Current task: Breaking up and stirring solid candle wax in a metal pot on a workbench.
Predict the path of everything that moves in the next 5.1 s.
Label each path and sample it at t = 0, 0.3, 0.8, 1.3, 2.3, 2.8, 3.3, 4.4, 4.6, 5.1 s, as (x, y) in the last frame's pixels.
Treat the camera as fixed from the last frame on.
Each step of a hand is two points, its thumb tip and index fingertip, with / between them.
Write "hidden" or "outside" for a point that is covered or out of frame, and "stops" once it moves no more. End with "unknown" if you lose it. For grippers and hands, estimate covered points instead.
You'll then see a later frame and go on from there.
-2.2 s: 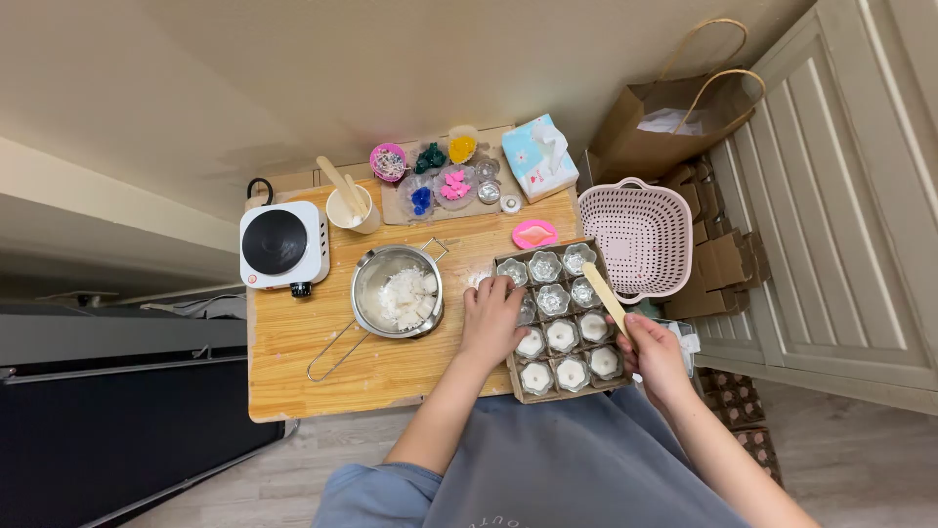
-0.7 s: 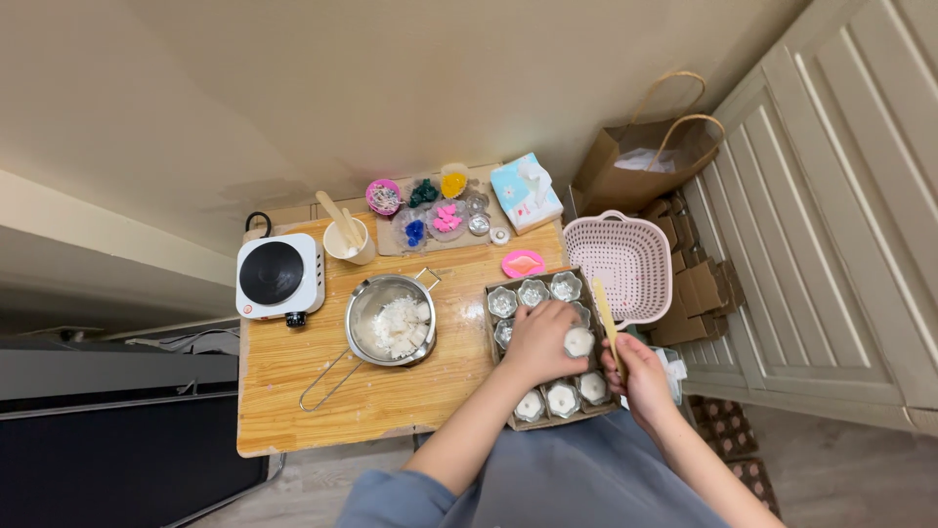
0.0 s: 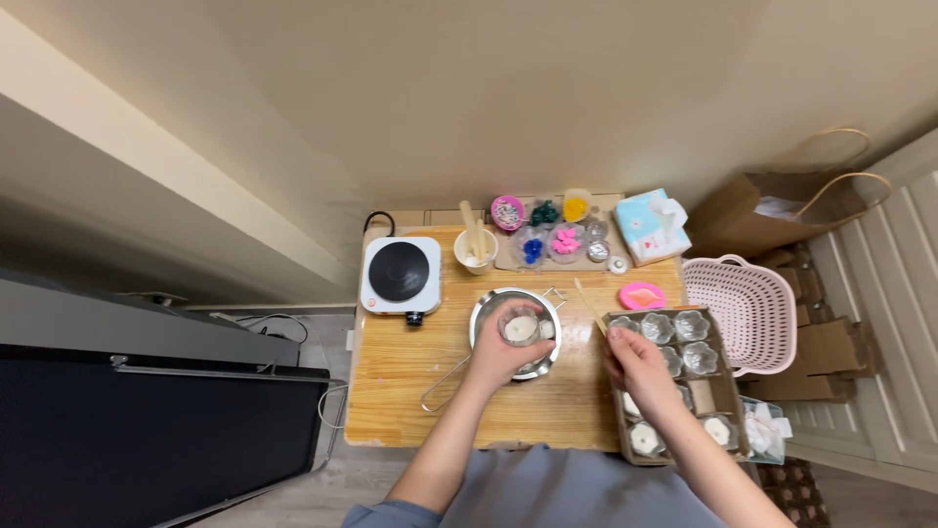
flat wooden stick: (592, 311) (556, 323) (538, 348) (538, 375) (522, 362) (518, 365) (530, 352) (518, 365) (514, 361) (512, 355)
flower-shaped glass candle holder with white wax: (520, 327) (497, 329) (509, 337) (515, 347) (508, 343) (495, 340) (493, 332) (500, 345) (499, 343) (488, 335)
left hand: (552, 347)/(538, 315) (518, 343)/(505, 316) (513, 339)/(516, 316) (504, 355)/(518, 338) (506, 341)/(501, 321) (489, 349)/(492, 320) (494, 346)/(489, 312) (500, 350)/(503, 327) (507, 345)/(500, 324) (491, 341)/(487, 317)
right hand: (614, 333)/(612, 357) (574, 346)/(575, 354) (557, 358)/(578, 377) (551, 376)/(574, 404) (531, 366)/(543, 392) (528, 366)/(539, 391) (540, 355)/(537, 380) (523, 367)/(539, 394) (521, 363)/(534, 388) (522, 356)/(529, 383)

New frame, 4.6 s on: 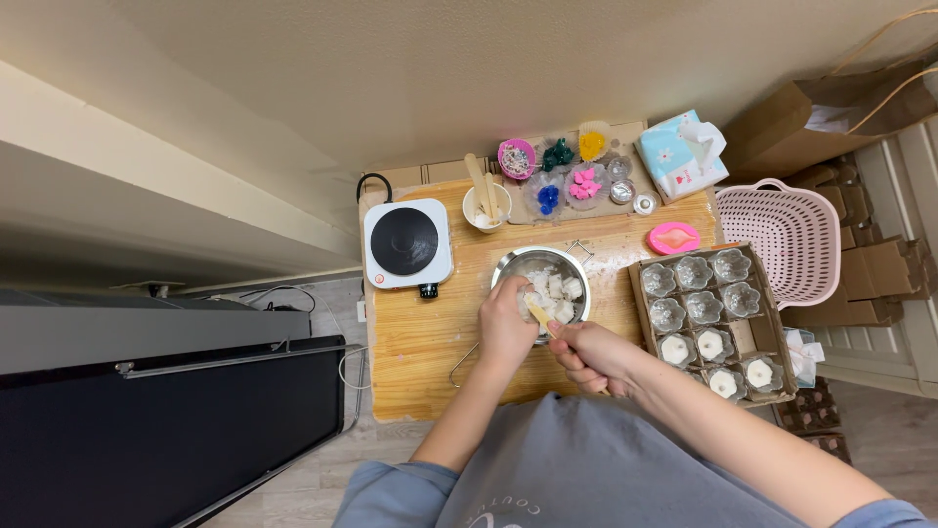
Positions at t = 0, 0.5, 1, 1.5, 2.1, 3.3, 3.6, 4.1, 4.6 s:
flat wooden stick: (545, 321) (542, 315) (545, 306) (550, 303) (551, 327) (540, 324) (542, 328) (567, 301) (558, 312)
left hand: (536, 305)/(527, 283) (519, 302)/(512, 277) (517, 311)/(519, 283) (521, 307)/(522, 278) (521, 312)/(536, 289) (542, 313)/(520, 287) (536, 318)/(514, 300) (522, 308)/(511, 278) (538, 306)/(523, 276)
right hand: (553, 321)/(570, 347) (553, 314)/(564, 342) (559, 318)/(564, 315) (568, 318)/(571, 303) (564, 325)/(577, 356) (545, 322)/(558, 343) (546, 321)/(553, 343) (586, 316)/(594, 311) (580, 319)/(585, 328)

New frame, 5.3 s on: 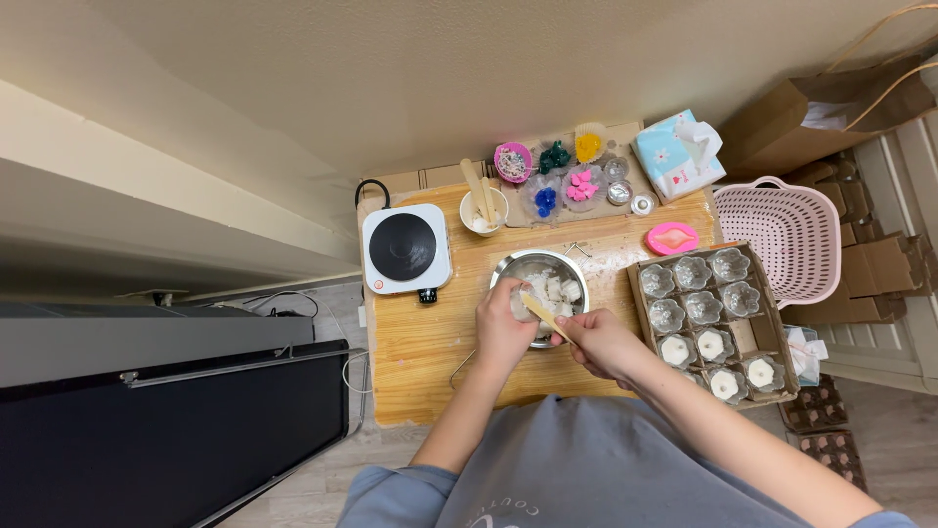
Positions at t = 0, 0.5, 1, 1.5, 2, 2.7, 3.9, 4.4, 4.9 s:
flat wooden stick: (545, 315) (542, 314) (545, 319) (565, 326) (559, 308) (557, 300) (546, 313) (542, 313) (557, 288)
left hand: (538, 306)/(524, 284) (539, 306)/(522, 284) (521, 306)/(511, 277) (512, 310)/(503, 278) (532, 311)/(520, 274) (539, 306)/(524, 279) (529, 336)/(532, 305) (526, 333)/(529, 306) (537, 311)/(537, 284)
right hand: (558, 318)/(555, 346) (558, 316)/(555, 340) (559, 322)/(554, 347) (565, 313)/(559, 332) (579, 323)/(583, 312) (595, 319)/(584, 297) (571, 319)/(567, 315) (567, 319)/(559, 313) (577, 291)/(588, 292)

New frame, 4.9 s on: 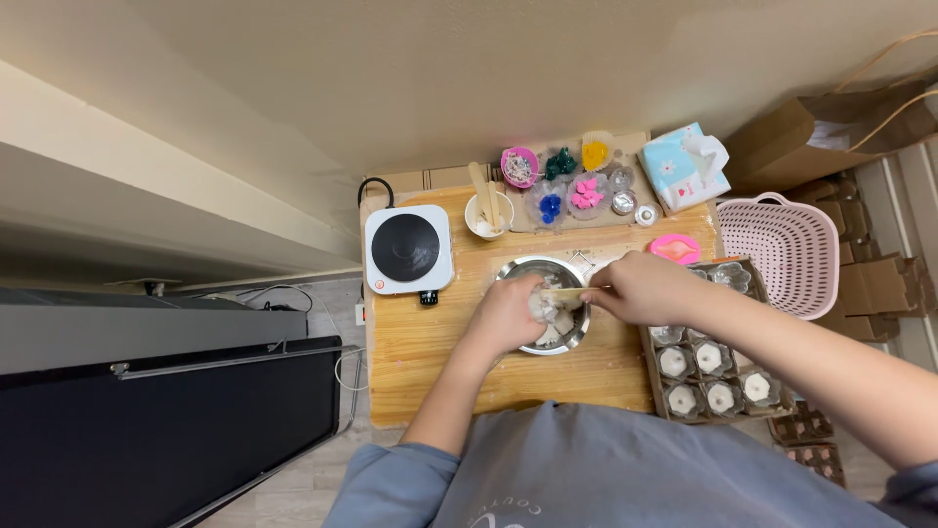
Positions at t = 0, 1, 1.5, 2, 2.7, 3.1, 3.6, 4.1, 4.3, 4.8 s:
flat wooden stick: (566, 295) (555, 301) (557, 316) (551, 320) (558, 293) (552, 286) (560, 297) (567, 303) (573, 304) (582, 300)
flower-shaped glass candle holder with white wax: (541, 305) (533, 299) (535, 326) (534, 330) (538, 308) (536, 299) (539, 306) (533, 299) (519, 292) (522, 293)
left hand: (545, 317)/(546, 290) (544, 312)/(535, 286) (532, 339)/(545, 313) (533, 343)/(542, 315) (548, 322)/(544, 296) (549, 311)/(539, 280) (539, 319)/(540, 283) (521, 297)/(535, 282) (519, 300)/(515, 270) (515, 305)/(533, 275)
right hand: (586, 299)/(597, 300) (600, 319)/(589, 303) (580, 321)/(584, 316) (572, 323)/(580, 321) (572, 263)/(607, 281) (559, 274)/(600, 280) (589, 305)/(586, 303) (586, 304)/(599, 311) (610, 313)/(604, 301) (603, 310)/(601, 301)

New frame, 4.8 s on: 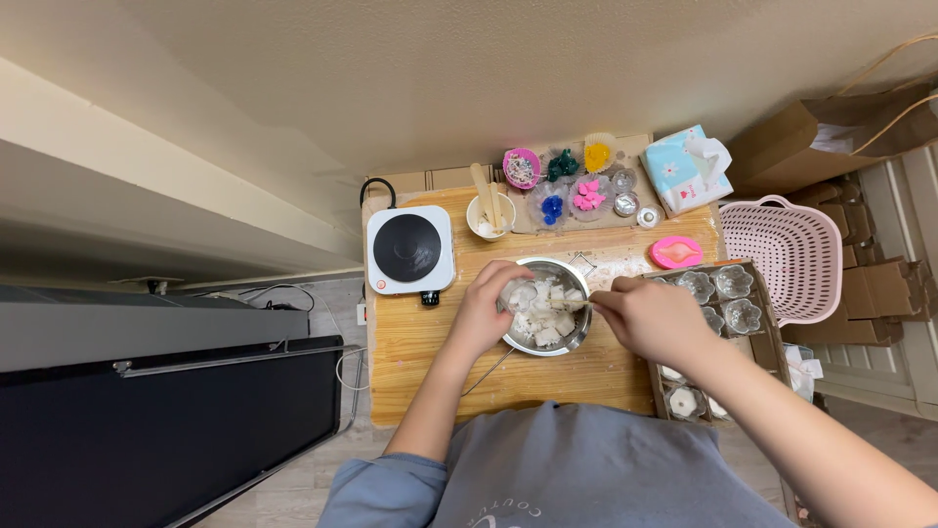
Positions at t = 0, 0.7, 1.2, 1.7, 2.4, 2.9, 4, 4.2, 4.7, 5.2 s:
flat wooden stick: (577, 302) (547, 306) (567, 313) (553, 295) (560, 309) (564, 318) (559, 314) (555, 313) (552, 313) (558, 306)
flower-shaped glass candle holder with white wax: (517, 295) (532, 305) (534, 296) (523, 294) (525, 300) (517, 291) (530, 307) stops
left hand: (511, 307)/(529, 276) (518, 317)/(546, 291) (523, 302)/(543, 276) (508, 305)/(536, 278) (509, 309)/(534, 283) (541, 316)/(516, 268) (536, 321)/(541, 290) (531, 322)/(541, 294) (530, 325)/(546, 296) (541, 329)/(547, 296)
right hand: (598, 312)/(596, 302) (580, 326)/(575, 309) (600, 327)/(594, 323) (582, 302)/(578, 293) (594, 316)/(578, 307) (596, 326)/(593, 321) (609, 333)/(609, 328) (602, 329)/(580, 315) (572, 320)/(605, 329) (581, 313)/(612, 294)

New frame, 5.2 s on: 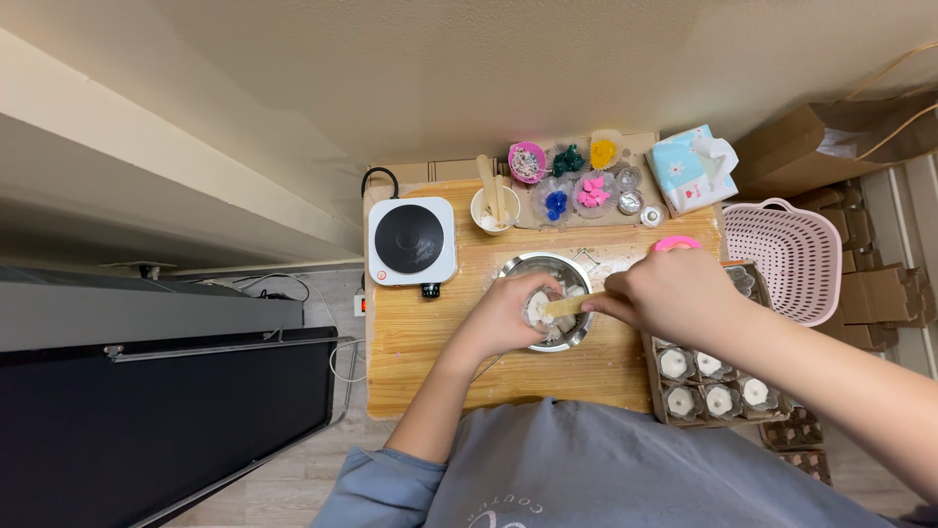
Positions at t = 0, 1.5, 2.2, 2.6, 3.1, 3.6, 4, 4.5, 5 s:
flat wooden stick: (569, 305) (566, 341) (569, 329) (567, 330) (574, 334) (572, 315) (589, 323) (579, 302) (565, 305)
flower-shaped glass candle holder with white wax: (541, 308) (546, 331) (545, 318) (541, 318) (543, 313) (536, 308) (534, 303) stops
left hand: (550, 328)/(557, 295) (552, 351)/(563, 323) (556, 342)/(561, 312) (549, 335)/(551, 312) (547, 329)/(538, 302) (520, 314)/(526, 292) (551, 320)/(532, 284) (534, 314)/(551, 281) (529, 310)/(550, 281)
right hand: (592, 313)/(623, 295) (601, 360)/(576, 336) (582, 330)/(570, 318) (576, 328)/(565, 326) (581, 329)/(569, 334) (592, 328)/(591, 324) (606, 334)/(602, 326) (620, 320)/(613, 303) (597, 321)/(585, 305)

